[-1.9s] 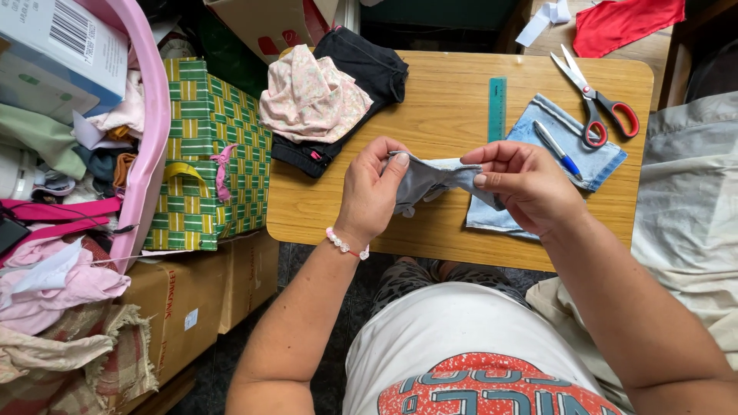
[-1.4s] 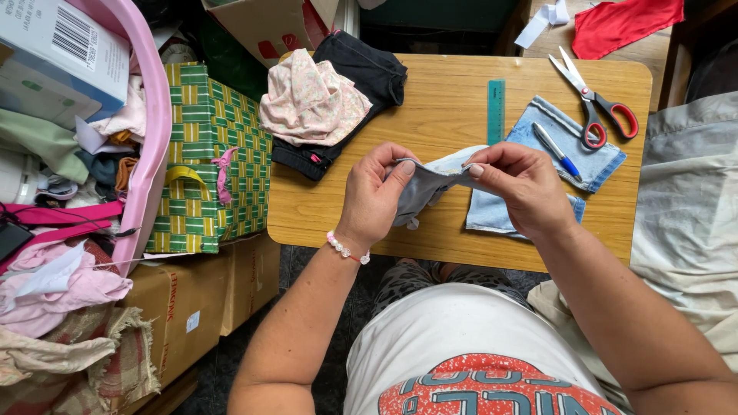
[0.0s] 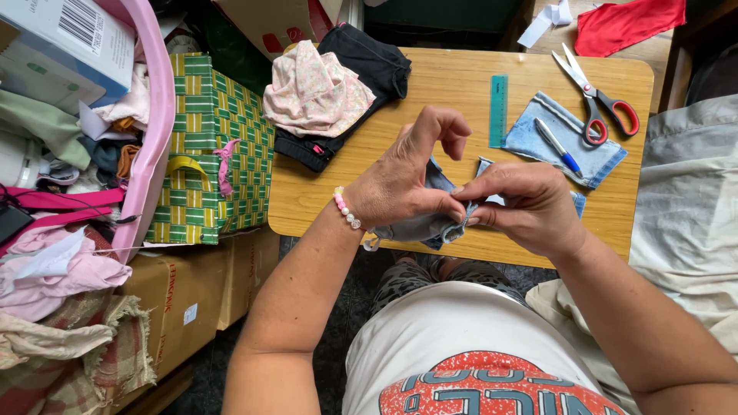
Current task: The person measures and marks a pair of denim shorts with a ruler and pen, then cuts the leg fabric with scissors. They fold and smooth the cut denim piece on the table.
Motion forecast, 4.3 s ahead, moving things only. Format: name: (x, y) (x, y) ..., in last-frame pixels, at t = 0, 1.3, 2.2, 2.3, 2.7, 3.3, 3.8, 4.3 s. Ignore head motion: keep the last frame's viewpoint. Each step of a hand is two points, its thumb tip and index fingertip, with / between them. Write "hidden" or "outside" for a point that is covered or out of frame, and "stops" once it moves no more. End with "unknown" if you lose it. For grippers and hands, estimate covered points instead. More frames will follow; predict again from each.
light blue denim shorts: (434, 221) (465, 169) (481, 181) (480, 183) (480, 184) (483, 185) (480, 215) (474, 196)
left hand: (472, 219)/(469, 137) (478, 183)/(456, 164) (470, 176)/(471, 180) (470, 177)/(471, 180) (467, 182)/(473, 164) (487, 180)/(483, 176) (487, 187)/(483, 182) (468, 182)/(470, 173)
right hand: (462, 218)/(464, 195) (488, 174)/(502, 171) (488, 181)/(504, 163) (488, 178)/(502, 162) (487, 178)/(494, 163) (496, 180)/(502, 172) (488, 182)/(497, 171) (483, 189)/(491, 176)

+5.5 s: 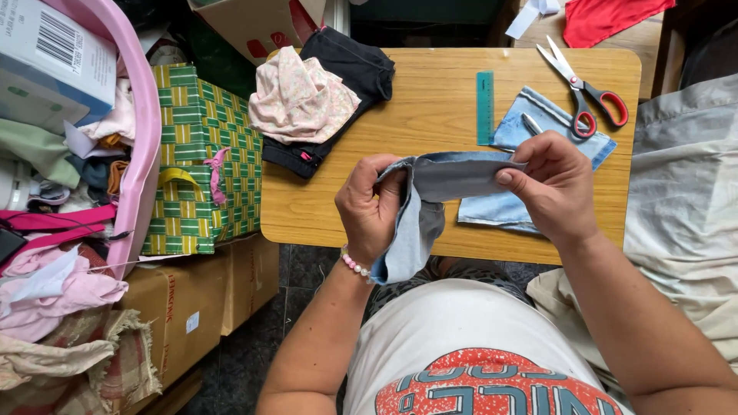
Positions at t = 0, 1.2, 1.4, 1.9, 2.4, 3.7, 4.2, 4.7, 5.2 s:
light blue denim shorts: (427, 198) (393, 180) stops
cut denim leg piece: (503, 210) (525, 187) (529, 191) (542, 176) (535, 189) (546, 227) (525, 258) (515, 229) (555, 204)
left hand: (399, 168)/(401, 164) (474, 207)/(465, 194) (478, 205)/(466, 191) (510, 215)/(508, 192) (534, 225)/(539, 221) (532, 213)/(528, 218) (540, 231)/(534, 239) (527, 223)/(525, 232) (505, 197)/(489, 195)
right hand: (496, 171)/(509, 157) (562, 209)/(578, 207) (551, 217)/(560, 212) (550, 232)/(556, 203) (541, 212)/(553, 205) (551, 237)/(532, 250) (536, 261)/(507, 258) (605, 225)/(514, 206) (567, 219)/(527, 212)

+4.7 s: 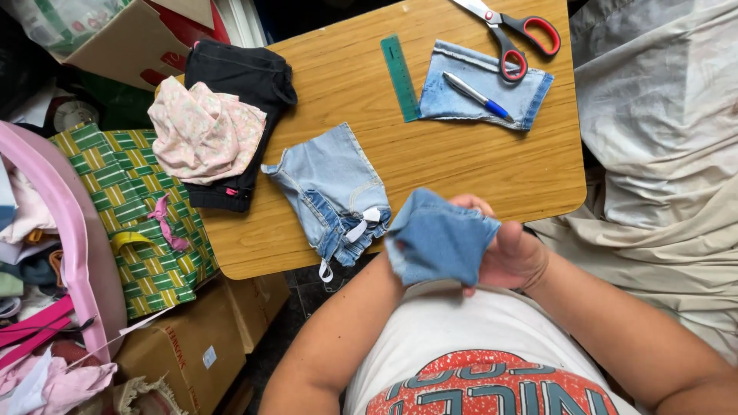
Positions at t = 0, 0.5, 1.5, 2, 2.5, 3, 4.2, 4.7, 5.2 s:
cut denim leg piece: (438, 240) (475, 200) (425, 222) (444, 194) (460, 199) (473, 178) (442, 194) stops
cut denim leg piece with faded patch: (483, 86) (483, 86) (483, 86) (483, 86) (483, 86) (483, 86) (483, 86) (483, 86) (487, 103)
blue and silver pen: (477, 97) (477, 97) (477, 97) (477, 97) (477, 97) (477, 97) (477, 97) (477, 97) (480, 113)
left hand: (470, 205)/(471, 214) (434, 191)/(419, 191) (412, 201)/(406, 211) (415, 189)/(393, 168) (410, 189)/(412, 196) (417, 185)/(418, 183) (433, 195)/(416, 156) (473, 214)/(450, 140) (471, 142)/(499, 113)
right hand: (525, 216)/(435, 211) (499, 204)/(458, 203) (521, 182)/(518, 187) (502, 194)/(504, 176) (497, 205)/(500, 195) (501, 202)/(510, 193) (524, 191)/(528, 161) (480, 201)/(512, 145) (519, 128)/(532, 127)

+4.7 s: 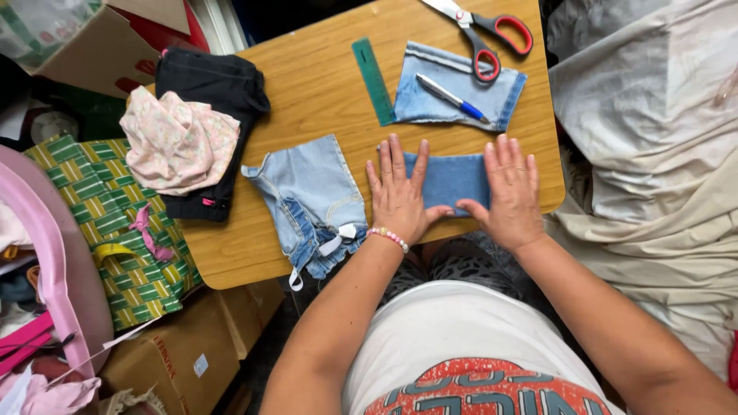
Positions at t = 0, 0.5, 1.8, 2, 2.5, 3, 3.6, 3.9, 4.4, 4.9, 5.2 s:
cut denim leg piece with faded patch: (458, 89) (462, 103) (481, 203) (484, 204) (502, 191) (484, 209) (449, 217) (465, 193) (454, 192) (451, 199) (453, 235)
blue and silver pen: (452, 98) (456, 114) (418, 145) stops
left hand: (453, 215)/(426, 142) (449, 143)/(475, 113) (492, 230)/(503, 214) (479, 225)/(478, 217) (505, 223)/(491, 188) (465, 207)/(480, 190) (459, 219)/(478, 209) (406, 182)/(408, 182) (383, 180)/(395, 190) (400, 191)/(410, 190) (429, 228)/(450, 229)
right hand: (458, 203)/(488, 146) (496, 128)/(509, 126) (544, 206)/(540, 199) (521, 207)/(517, 202) (511, 176)/(513, 152) (516, 162)/(488, 168) (476, 197)/(466, 203) (530, 161)/(521, 168) (513, 174)/(502, 171) (505, 184)/(500, 173) (450, 227)/(437, 189)

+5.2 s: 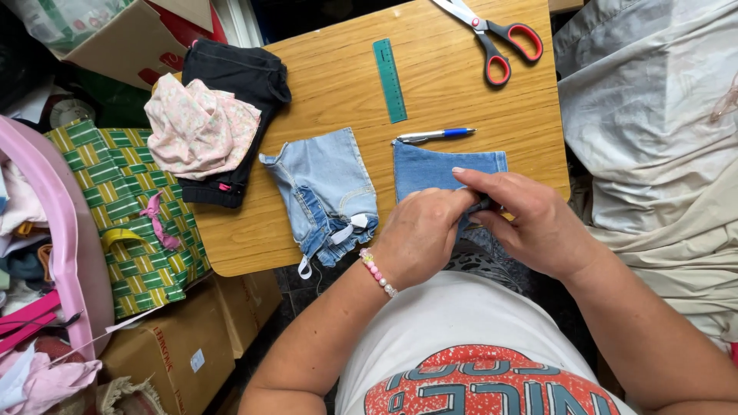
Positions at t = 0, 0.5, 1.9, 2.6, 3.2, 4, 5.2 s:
cut denim leg piece with faded patch: (473, 214) (466, 235) (445, 181) (452, 185) (451, 188) (454, 179) (462, 184)
left hand: (448, 209)/(468, 211) (428, 238)/(451, 256) (390, 199)/(386, 187) (405, 214)/(399, 206) (408, 205)/(401, 185) (430, 178)/(429, 163) (498, 161)/(498, 155)
right hand: (469, 208)/(459, 170) (496, 231)/(488, 238) (505, 202)/(510, 191) (505, 193)/(510, 180) (501, 190)/(508, 166) (506, 205)/(517, 192) (505, 206)/(509, 206)

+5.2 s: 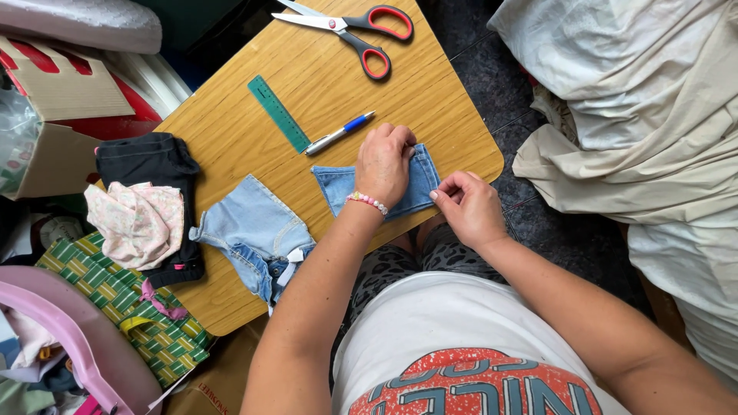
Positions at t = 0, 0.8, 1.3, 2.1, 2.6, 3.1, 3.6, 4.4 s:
cut denim leg piece: (386, 194) (415, 194) (420, 212) (372, 240) (363, 233) (361, 230) (376, 233) (386, 188)
cut denim leg piece with faded patch: (386, 187) (414, 187) (415, 200) (366, 231) (355, 224) (353, 224) (370, 230) (383, 185)
left hand: (414, 150)/(412, 145) (414, 188)/(424, 168) (416, 231)/(413, 198) (356, 233)/(373, 231) (344, 239)/(356, 237) (334, 248)/(328, 238) (353, 247)/(352, 240) (344, 209)/(343, 209)
right hand: (437, 194)/(441, 192) (436, 198)/(443, 187) (425, 210)/(425, 195) (377, 233)/(385, 233) (369, 231)/(358, 217) (393, 224)/(384, 206) (388, 230)/(367, 209) (416, 164)/(418, 114)

